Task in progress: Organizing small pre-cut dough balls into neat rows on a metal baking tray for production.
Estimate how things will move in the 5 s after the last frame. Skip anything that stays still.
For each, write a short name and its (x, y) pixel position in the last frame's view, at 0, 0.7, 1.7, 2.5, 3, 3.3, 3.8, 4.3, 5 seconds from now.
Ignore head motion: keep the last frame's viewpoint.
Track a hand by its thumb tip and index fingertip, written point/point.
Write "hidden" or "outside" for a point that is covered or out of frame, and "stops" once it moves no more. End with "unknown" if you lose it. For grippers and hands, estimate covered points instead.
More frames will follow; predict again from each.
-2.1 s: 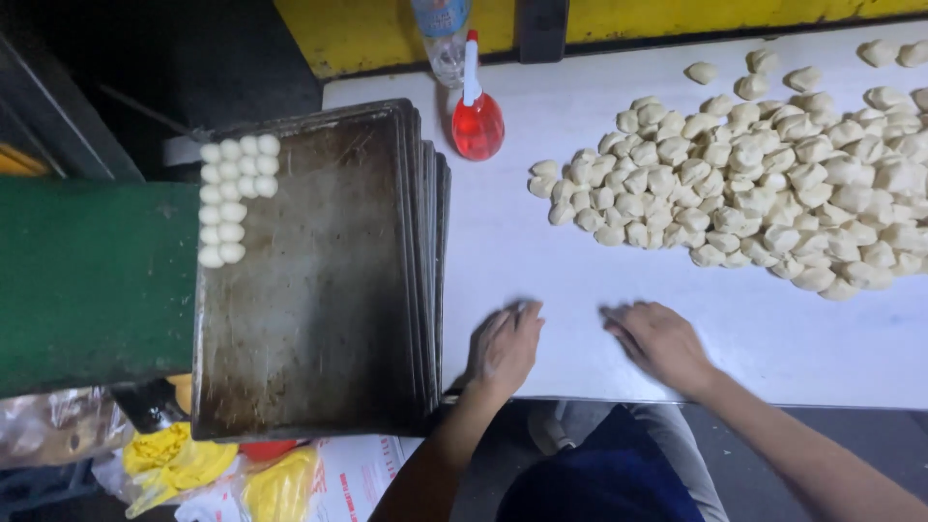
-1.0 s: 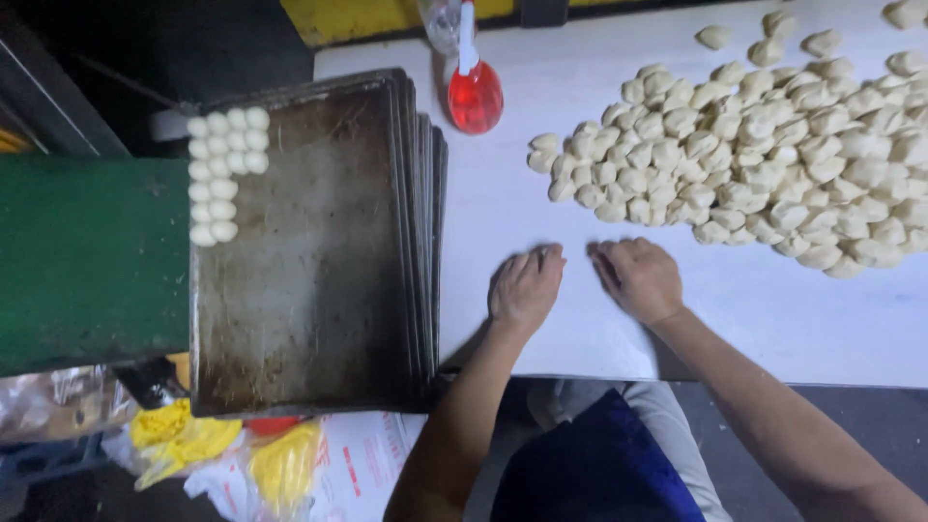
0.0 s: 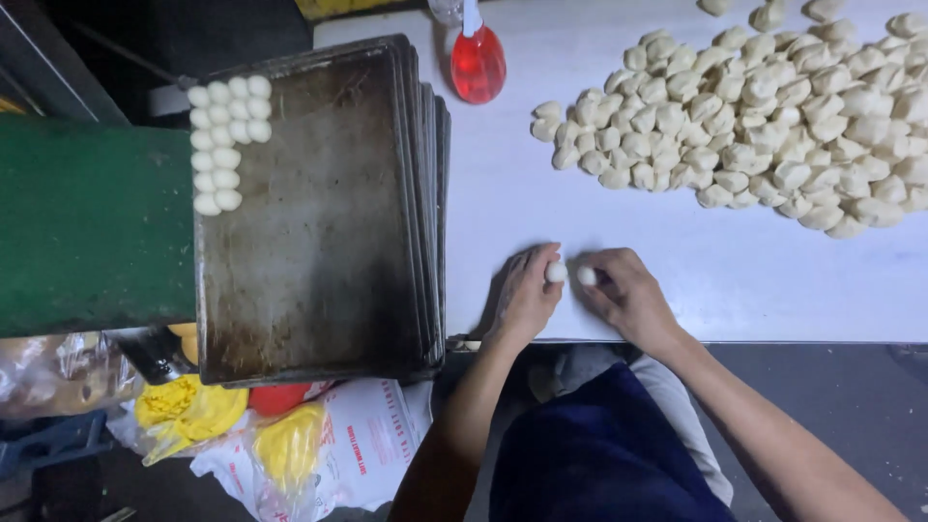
small white dough ball: (555, 273) (588, 230) (563, 236) stops
small white dough ball: (587, 276) hidden (584, 234) stops
left hand: (560, 282)/(557, 246) (589, 240)/(592, 217) (519, 226)/(513, 232) (523, 302)/(523, 286) (519, 296)/(520, 280) (534, 226)/(529, 213) (537, 221)/(530, 210) (544, 218)/(535, 208) (540, 270)/(529, 246)
right hand: (581, 286)/(582, 261) (646, 209)/(660, 195) (622, 224)/(635, 223) (636, 298)/(640, 292) (644, 292)/(647, 285) (616, 229)/(619, 218) (619, 230)/(622, 218) (618, 232)/(623, 223) (625, 281)/(628, 264)

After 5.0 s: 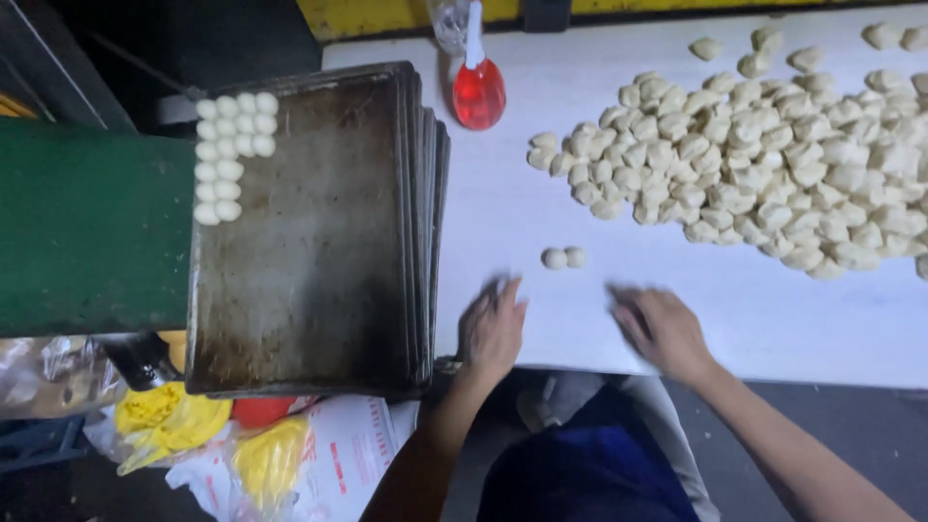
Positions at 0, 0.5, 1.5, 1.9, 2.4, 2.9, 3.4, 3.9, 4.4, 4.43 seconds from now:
small white dough ball: hidden hidden (503, 333) (550, 293) (554, 286) (554, 283) (548, 291) stops
small white dough ball: hidden hidden (642, 334) (570, 290) stops
left hand: (529, 297)/(519, 272) (511, 314)/(507, 294) (509, 334)/(507, 307) (556, 297)/(550, 279) (559, 295)/(553, 280) (559, 294)/(553, 278) (513, 301)/(516, 285) (506, 293)/(501, 293) (511, 282)/(505, 276) (512, 297)/(507, 289)
right hand: (611, 310)/(615, 294) (623, 329)/(624, 318) (645, 344)/(647, 315) (573, 296)/(579, 274) (631, 233)/(634, 216) (624, 217)/(622, 185) (597, 315)/(626, 297) (606, 289)/(614, 292) (599, 268)/(606, 266) (607, 286)/(612, 285)

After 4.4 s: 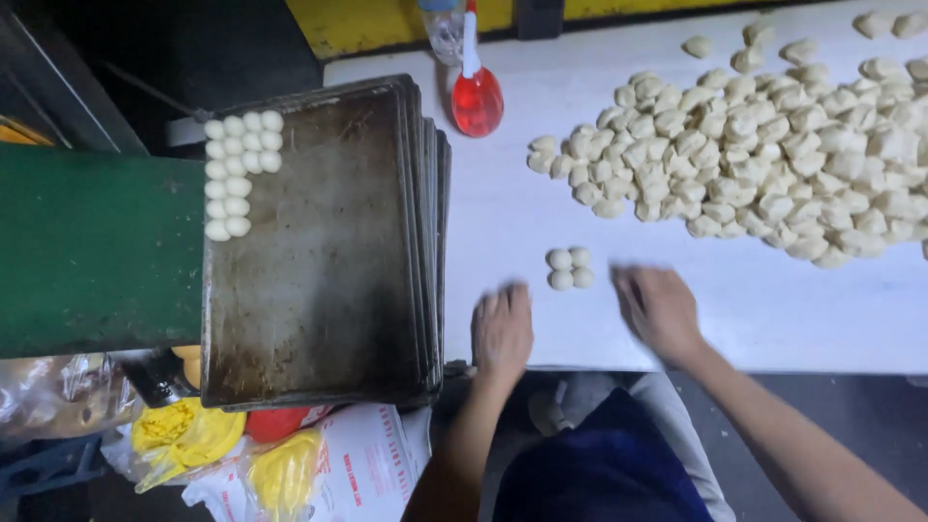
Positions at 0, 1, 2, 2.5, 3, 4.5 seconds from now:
left hand: (526, 294)/(521, 286) (540, 252)/(531, 241) (550, 251)/(539, 246) (550, 252)/(541, 247) (550, 273)/(539, 262) (570, 320)/(569, 300)
right hand: (621, 281)/(626, 281) (612, 248)/(617, 242) (621, 255)/(623, 245) (612, 255)/(617, 245) (607, 275)/(614, 262) (585, 314)/(594, 294)

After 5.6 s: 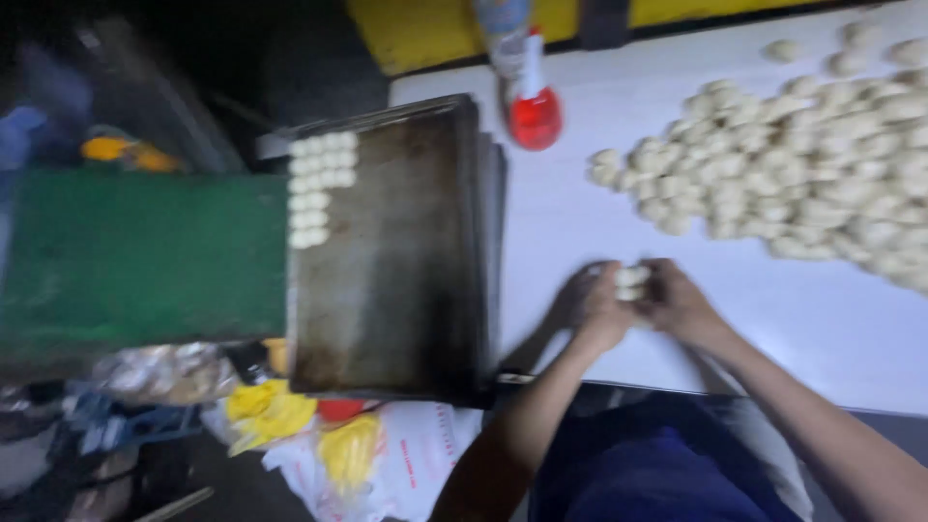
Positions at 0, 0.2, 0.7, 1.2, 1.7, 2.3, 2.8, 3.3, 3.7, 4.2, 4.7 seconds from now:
small white dough ball: (625, 276) (573, 249) (372, 140) (367, 129) stops
small white dough ball: (639, 274) (591, 248) (385, 138) (377, 130) (384, 126) stops
small white dough ball: (625, 291) (568, 269) (371, 158) (366, 148) stops
small white dough ball: (638, 291) (590, 269) (386, 155) (375, 148) (383, 145) stops
left hand: (637, 294)/(625, 262) (570, 280)/(569, 233) (374, 155)/(370, 126) (329, 177)/(322, 149) (347, 187)/(333, 157) (504, 212)/(511, 187) (646, 308)/(645, 296) (618, 294)/(611, 278) (606, 296)/(597, 288) (598, 260)/(602, 251) (594, 289)/(594, 267)
right hand: (625, 305)/(638, 266) (588, 284)/(604, 237) (373, 166)/(385, 131) (365, 153)/(379, 126) (370, 149)/(396, 109) (624, 302)/(632, 295) (837, 231)/(861, 212) (861, 229)/(895, 204) (687, 313)/(692, 279) (624, 234)/(636, 235) (656, 274)/(658, 269)

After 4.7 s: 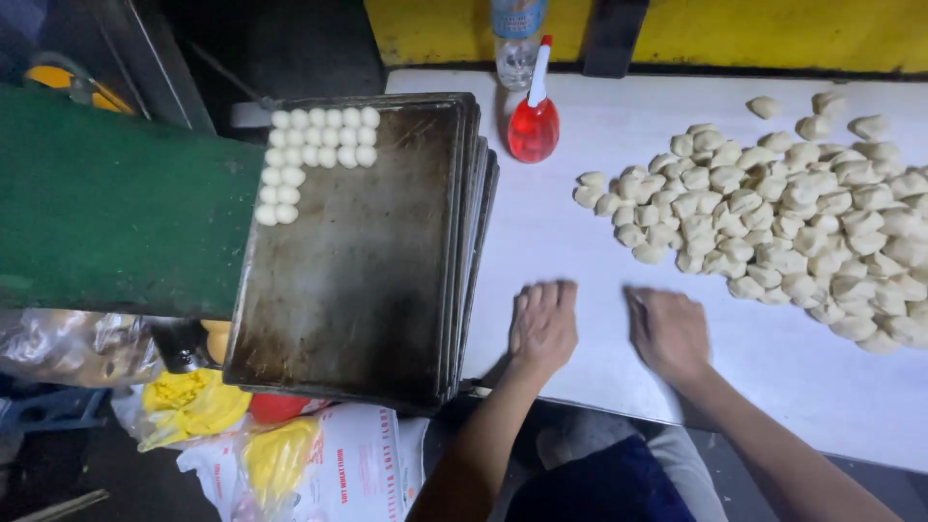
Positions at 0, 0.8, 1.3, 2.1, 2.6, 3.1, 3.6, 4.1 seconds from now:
left hand: (569, 309)/(570, 288) (601, 280)/(602, 262) (580, 305)/(577, 286) (601, 296)/(592, 287) (605, 304)/(595, 289) (597, 320)/(589, 294) (593, 318)/(592, 311) (608, 295)/(608, 293)
right hand: (629, 301)/(631, 296) (606, 276)/(616, 270) (631, 300)/(634, 290) (620, 304)/(628, 295) (619, 317)/(623, 304) (625, 341)/(628, 325) (648, 335)/(654, 331) (627, 314)/(630, 304)

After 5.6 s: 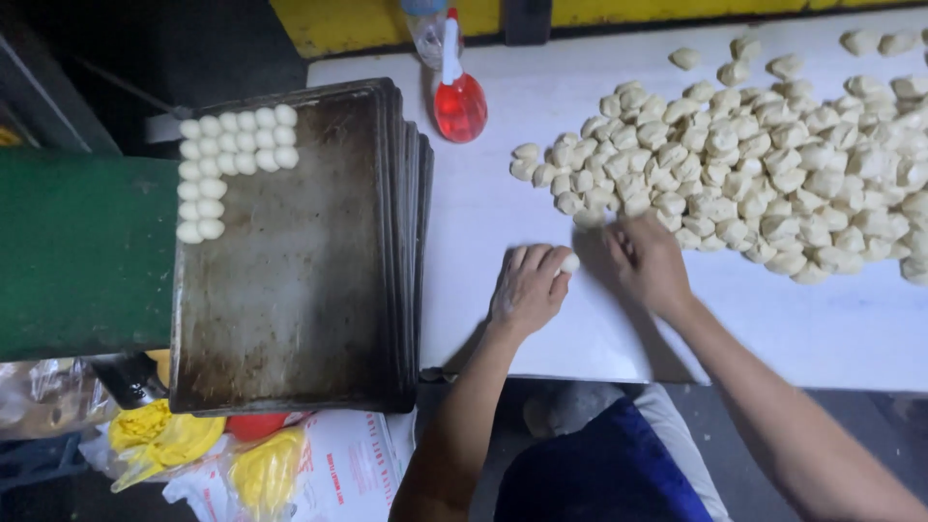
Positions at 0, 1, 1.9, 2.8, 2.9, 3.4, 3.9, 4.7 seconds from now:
small white dough ball: (570, 262) (545, 270) stops
left hand: (569, 274)/(570, 253) (526, 293)/(523, 274) (508, 275)/(507, 254) (487, 315)/(482, 299) (499, 278)/(492, 263) (503, 291)/(495, 278) (507, 302)/(498, 297) (509, 313)/(501, 293)
right hand: (611, 239)/(615, 232) (569, 321)/(595, 295) (608, 266)/(610, 254) (630, 325)/(634, 316) (614, 282)/(623, 276) (617, 297)/(621, 287) (620, 315)/(625, 304) (608, 335)/(612, 321)

